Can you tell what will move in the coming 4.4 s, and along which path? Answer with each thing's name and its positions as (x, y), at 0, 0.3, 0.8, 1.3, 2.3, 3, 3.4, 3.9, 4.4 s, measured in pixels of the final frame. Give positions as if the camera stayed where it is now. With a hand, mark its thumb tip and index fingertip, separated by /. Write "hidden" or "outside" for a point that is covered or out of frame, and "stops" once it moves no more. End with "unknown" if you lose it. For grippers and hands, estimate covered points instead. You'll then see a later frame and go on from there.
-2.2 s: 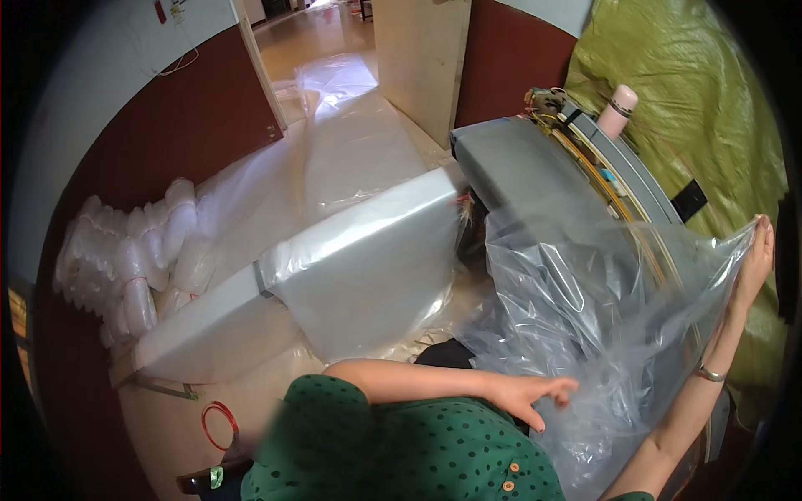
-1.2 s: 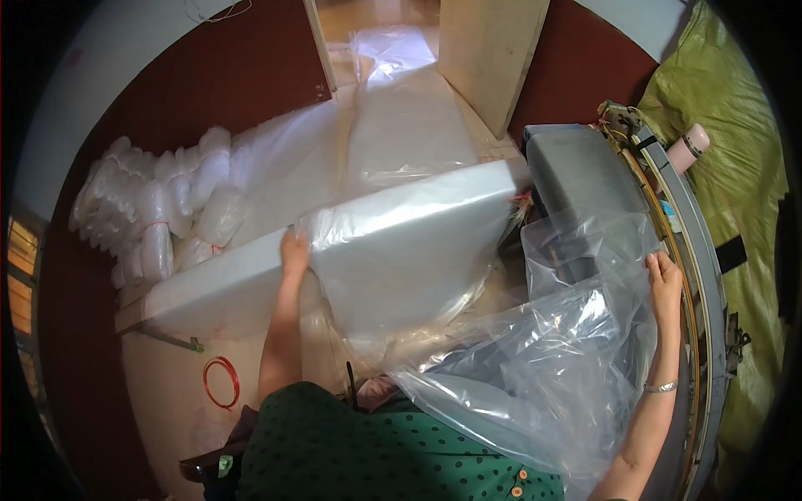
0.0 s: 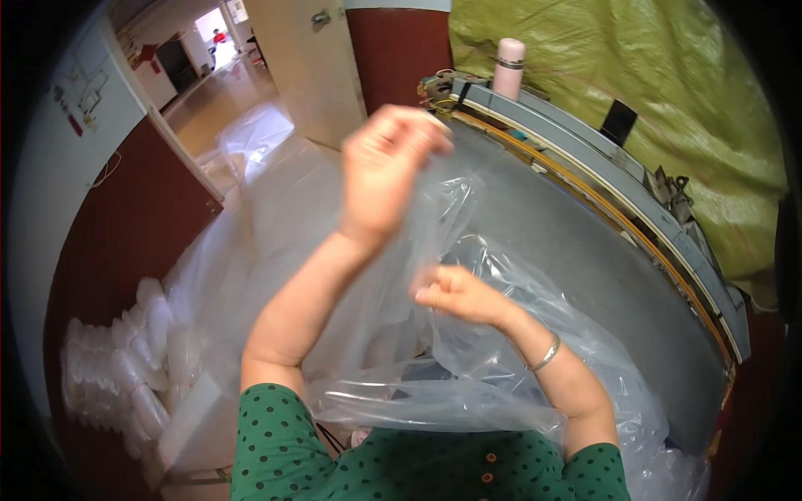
large clear plastic bag: (526, 357) (545, 372) (564, 367) (576, 369) (591, 385) (550, 377) (524, 376) (499, 331) (499, 333)
clear plastic sheet: (376, 276) (329, 229) (378, 248) (403, 242) (427, 257) (423, 282) (409, 258) (474, 271) (506, 290)
left hand: (433, 128)/(438, 133) (180, 87)/(179, 85) (501, 233)/(504, 211) (466, 129)/(459, 141) (489, 196)/(474, 211) (416, 308)/(410, 304) (307, 87)/(306, 90) (434, 152)/(417, 118) (454, 155)/(441, 126)
right hand: (420, 295)/(413, 291) (480, 305)/(485, 305) (521, 243)/(524, 242) (507, 269)/(510, 262) (563, 225)/(569, 221) (701, 430)/(706, 429) (704, 424)/(707, 425) (699, 445)/(703, 446) (707, 431)/(709, 432)

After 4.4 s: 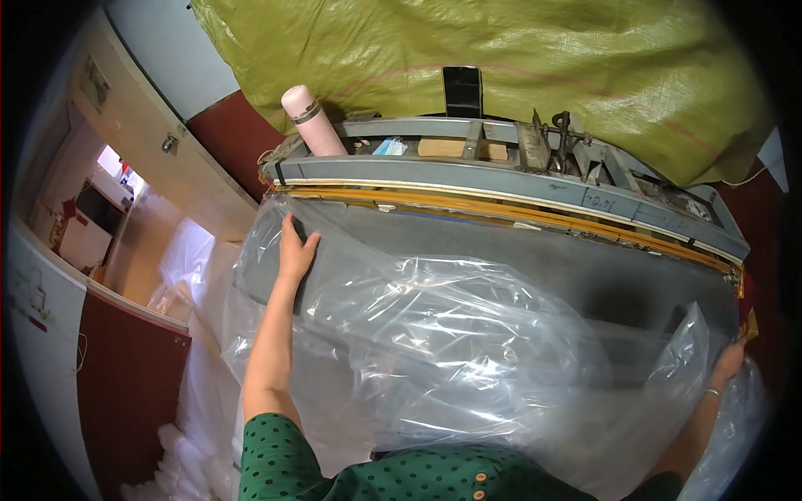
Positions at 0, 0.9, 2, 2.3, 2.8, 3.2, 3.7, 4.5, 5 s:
large clear plastic bag: (470, 351) (506, 372) (519, 364) (561, 384) (533, 390) (501, 367) (513, 381) (496, 371) (495, 373)
clear plastic sheet: (432, 332) (526, 363) (471, 340) (466, 328) (451, 335) (446, 341) (443, 336) (465, 343) (470, 347)
left hand: (316, 233)/(291, 211) (383, 282)/(378, 279) (548, 478)/(541, 466) (501, 429)/(500, 437) (434, 439)/(433, 427) (215, 364)/(227, 376) (342, 398)/(356, 390) (380, 340)/(389, 306) (376, 266)/(372, 260)
right hand: (737, 342)/(739, 340) (736, 335)/(734, 337) (738, 330)/(736, 331) stops

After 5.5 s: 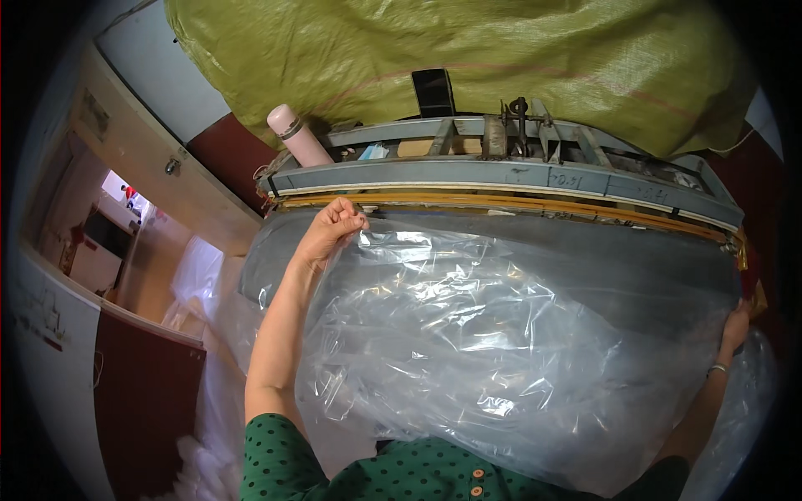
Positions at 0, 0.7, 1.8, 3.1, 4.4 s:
large clear plastic bag: (482, 344) (494, 353) (520, 322) (517, 328) (613, 368)
clear plastic sheet: (464, 319) (470, 327) (516, 292) (371, 319) (446, 320)
left hand: (363, 219)/(353, 217) (392, 226)/(387, 223) (308, 204)/(307, 207) (300, 317)/(282, 291) (435, 420)/(442, 417)
right hand: (741, 300)/(744, 298) (749, 337)/(747, 336) (713, 235)/(716, 239) (627, 249)/(628, 253) (732, 298)/(734, 308)

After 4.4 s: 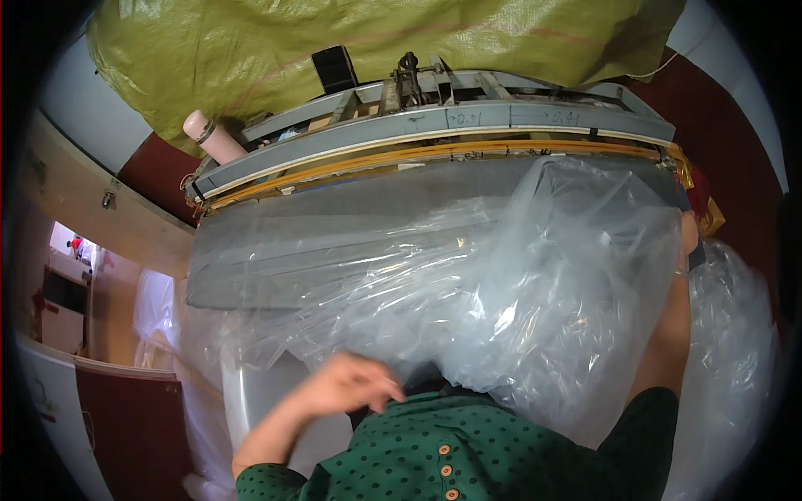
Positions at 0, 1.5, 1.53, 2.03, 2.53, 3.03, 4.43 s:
large clear plastic bag: (570, 301) (447, 296) (437, 302) (444, 326) (373, 309) (436, 320) (466, 300)
clear plastic sheet: (388, 288) (388, 286) (383, 291) (388, 312) (310, 272) (377, 290) (441, 263)
left hand: (383, 378)/(391, 375) (251, 366)/(260, 359) (205, 357)/(215, 349) (278, 384)/(285, 375) (88, 274)/(82, 267) (246, 267)/(237, 249) (206, 189)/(210, 193)
right hand: (680, 211)/(684, 220) (672, 208)/(677, 212) (673, 209)/(678, 213) (669, 212)/(675, 214) (675, 224)/(680, 225) (686, 237)/(691, 237) (707, 200)/(711, 201)

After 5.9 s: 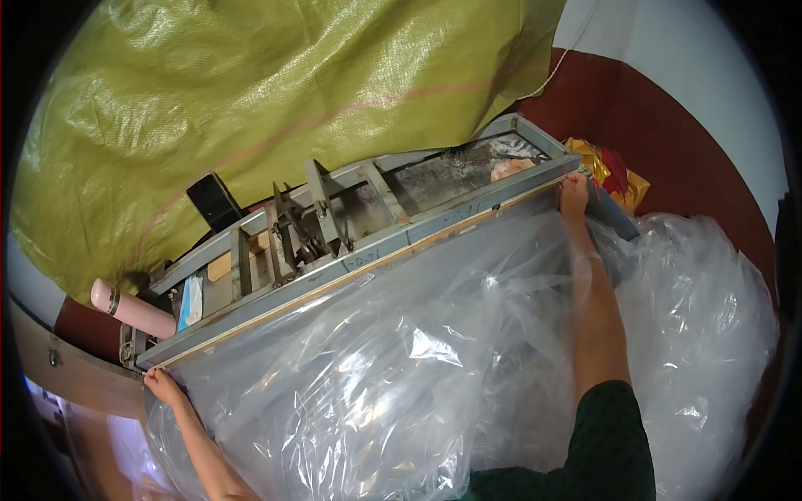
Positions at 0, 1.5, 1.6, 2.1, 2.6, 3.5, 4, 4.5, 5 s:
large clear plastic bag: (401, 369) (408, 385) (441, 367) (466, 375) (395, 430) (388, 454) (409, 423) (410, 423) (396, 415)
clear plastic sheet: (376, 344) (304, 431) (344, 393) (331, 393) (328, 419) (297, 438) (348, 413) (349, 412) (341, 399)
left hand: (154, 366)/(153, 368) (223, 460)/(198, 443) (286, 486)/(254, 467) outside/(367, 493) (172, 481)/(181, 467) (78, 422)/(76, 424) (203, 430)/(193, 413) (214, 429)/(215, 418) (187, 381)/(188, 381)
right hand: (567, 176)/(570, 177) (531, 277)/(536, 275) (587, 261)/(591, 261) (607, 219)/(610, 219) (606, 216)/(609, 217) (605, 216)/(612, 223) (620, 224)/(627, 231) stops

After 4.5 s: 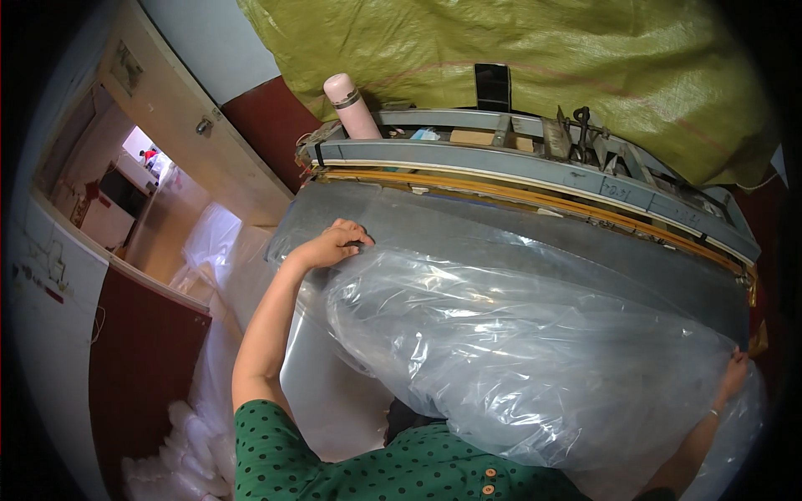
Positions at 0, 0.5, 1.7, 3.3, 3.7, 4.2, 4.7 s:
large clear plastic bag: (526, 363) (522, 349) (549, 330) (525, 342) (621, 398) hidden outside
clear plastic sheet: (489, 319) (492, 304) (550, 294) (500, 306) hidden hidden hidden
left hand: (358, 252)/(368, 244) (364, 201)/(363, 202) (328, 183)/(328, 188) (293, 210)/(294, 208) (327, 227)/(334, 210) outside/(640, 492) (593, 405)/(611, 394)
right hand: (739, 348)/(738, 359) (738, 348)/(738, 357) (736, 281)/(734, 285) (572, 428)/(589, 394) (638, 412)/(639, 408) unknown

